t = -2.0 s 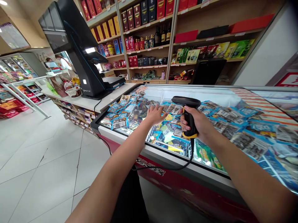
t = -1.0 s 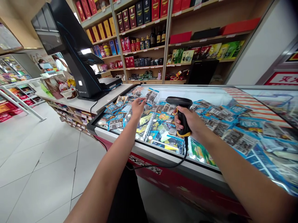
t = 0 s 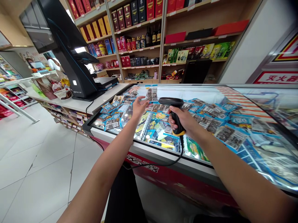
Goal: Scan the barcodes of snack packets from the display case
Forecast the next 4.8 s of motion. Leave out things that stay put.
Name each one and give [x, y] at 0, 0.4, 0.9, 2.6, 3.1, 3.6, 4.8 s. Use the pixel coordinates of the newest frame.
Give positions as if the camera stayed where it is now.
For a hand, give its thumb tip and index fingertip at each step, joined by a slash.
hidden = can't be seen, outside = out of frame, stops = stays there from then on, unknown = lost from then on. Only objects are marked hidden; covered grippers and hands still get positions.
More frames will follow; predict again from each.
blue-edged snack packet: [151, 95] [148, 103] [151, 109] hidden hidden hidden hidden
blue-edged snack packet: hidden hidden hidden [143, 102] [145, 102] [148, 102] [155, 111]
left hand: [149, 101]/[145, 98] [147, 105]/[145, 103] [155, 109]/[155, 106] [138, 93]/[148, 94] unknown
right hand: [165, 106]/[170, 113] [168, 104]/[170, 111] [168, 105]/[170, 111] [163, 109]/[166, 116] [166, 107]/[168, 114] [167, 106]/[168, 114] [170, 103]/[171, 110]

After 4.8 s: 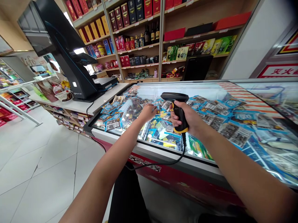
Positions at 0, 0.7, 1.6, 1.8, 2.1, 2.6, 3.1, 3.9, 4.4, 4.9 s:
blue-edged snack packet: hidden [134, 99] [151, 98] [153, 98] [153, 98] [144, 104] [152, 106] hidden hidden hidden
blue-edged snack packet: hidden hidden hidden hidden hidden hidden hidden [133, 92] [147, 94] [143, 97]
left hand: [157, 109]/[158, 112] [139, 105]/[140, 104] [148, 100]/[149, 97] [149, 100]/[149, 98] [149, 100]/[148, 99] [142, 105]/[143, 104] [149, 103]/[150, 105] [140, 101]/[140, 94] [146, 93]/[144, 92] [142, 91]/[146, 95]

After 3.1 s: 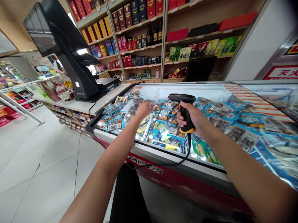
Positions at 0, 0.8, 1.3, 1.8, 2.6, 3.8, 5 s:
black and yellow barcode scanner: [184, 110] [186, 109] [185, 109] [183, 111] [177, 115] [182, 112] [180, 113]
blue-edged snack packet: hidden [135, 93] [150, 95] [145, 99] [148, 99] [151, 103] hidden
left hand: [152, 104]/[153, 106] [142, 101]/[142, 95] [148, 94]/[147, 93] [144, 92]/[149, 96] [147, 95]/[150, 95] [152, 101]/[153, 101] [139, 92]/[138, 90]
right hand: [176, 102]/[179, 109] [178, 102]/[179, 108] [175, 103]/[178, 108] [174, 104]/[176, 110] [167, 109]/[172, 118] [173, 106]/[175, 111] [171, 108]/[173, 113]

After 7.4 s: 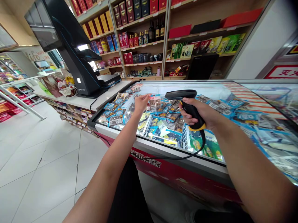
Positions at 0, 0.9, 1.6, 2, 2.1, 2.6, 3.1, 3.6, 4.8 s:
black and yellow barcode scanner: [187, 106] [183, 108] [182, 108] [180, 110] [180, 109] [182, 109] [181, 106] [172, 108] [188, 100]
blue-edged snack packet: [155, 103] [160, 104] [161, 104] [160, 103] [160, 103] [160, 103] [157, 98] [157, 92] [157, 101]
left hand: [150, 95]/[152, 97] [155, 95]/[153, 102] [158, 94]/[157, 101] [159, 94]/[157, 101] [160, 94]/[157, 101] [158, 95]/[157, 100] [154, 91]/[154, 98] [152, 88]/[154, 92] [152, 95]/[153, 96]
right hand: [177, 100]/[180, 108] [172, 102]/[177, 110] [171, 102]/[176, 110] [170, 103]/[175, 111] [170, 103]/[175, 111] [171, 102]/[176, 110] [170, 106]/[177, 112] [162, 111]/[170, 116] [182, 93]/[182, 101]

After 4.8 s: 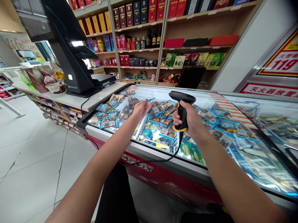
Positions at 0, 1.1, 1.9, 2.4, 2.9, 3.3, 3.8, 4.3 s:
black and yellow barcode scanner: [182, 107] [177, 112] [175, 112] stops
blue-edged snack packet: hidden [132, 90] [137, 91] [146, 98] [146, 99] [149, 98] stops
left hand: [147, 99]/[148, 100] [134, 97]/[136, 95] [135, 85]/[137, 87] [146, 93]/[149, 94] [150, 92]/[146, 96] [155, 98]/[144, 102] [155, 100]/[152, 99] [153, 99]/[151, 100]
right hand: [176, 100]/[176, 107] [170, 105]/[171, 110] [168, 106]/[169, 112] [167, 106]/[168, 114] stops

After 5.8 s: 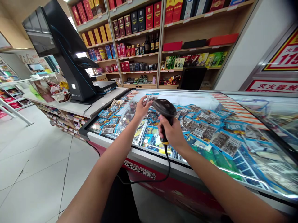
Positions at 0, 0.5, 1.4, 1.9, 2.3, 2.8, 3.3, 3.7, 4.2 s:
black and yellow barcode scanner: [165, 118] [178, 112] [175, 114] [170, 116] [163, 120] [163, 119] [162, 120] [156, 119] [175, 113]
blue-edged snack packet: [151, 100] [159, 111] hidden hidden hidden hidden hidden hidden hidden
blue-edged snack packet: hidden hidden [124, 107] [144, 101] [144, 104] [146, 105] [146, 105] [147, 102] [146, 105]
left hand: [154, 101]/[150, 98] [162, 113]/[159, 101] [131, 113]/[124, 111] [138, 98]/[142, 94] [142, 96]/[141, 95] [142, 94]/[145, 96] [141, 97]/[145, 96] [143, 96]/[147, 97] [148, 105]/[145, 99]
right hand: [155, 114]/[160, 122] [173, 103]/[174, 111] [169, 107]/[170, 114] [162, 111]/[165, 117] [153, 119]/[161, 127] [154, 119]/[160, 126] [152, 118]/[160, 127] [148, 118]/[155, 127] [172, 105]/[171, 112]

